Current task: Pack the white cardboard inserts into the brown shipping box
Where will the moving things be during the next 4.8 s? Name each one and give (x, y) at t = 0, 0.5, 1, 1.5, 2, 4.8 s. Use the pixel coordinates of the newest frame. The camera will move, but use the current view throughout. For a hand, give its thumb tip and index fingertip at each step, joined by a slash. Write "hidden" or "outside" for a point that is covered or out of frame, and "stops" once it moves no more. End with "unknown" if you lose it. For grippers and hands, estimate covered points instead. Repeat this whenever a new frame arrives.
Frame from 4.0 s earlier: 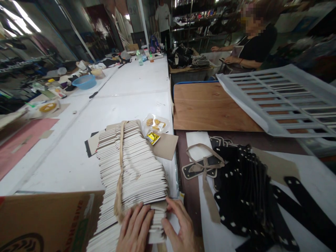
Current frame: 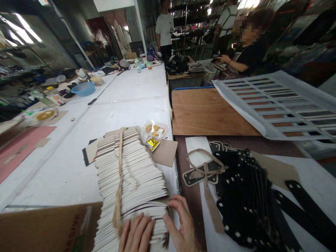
tied stack of white cardboard inserts: (131, 190) (131, 190) (131, 190) (131, 188) (131, 187) (131, 183)
right hand: (168, 214)/(168, 207) (167, 214)/(167, 209) (169, 213)/(169, 209) (169, 208)/(167, 196) (169, 211)/(166, 195) (168, 206)/(168, 192)

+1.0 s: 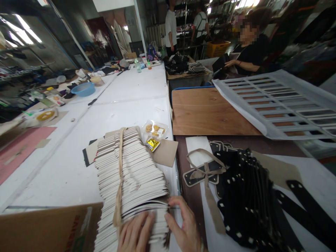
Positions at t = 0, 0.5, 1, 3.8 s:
right hand: (169, 214)/(169, 209) (170, 209)/(167, 197) (170, 212)/(167, 196) (169, 206)/(169, 193)

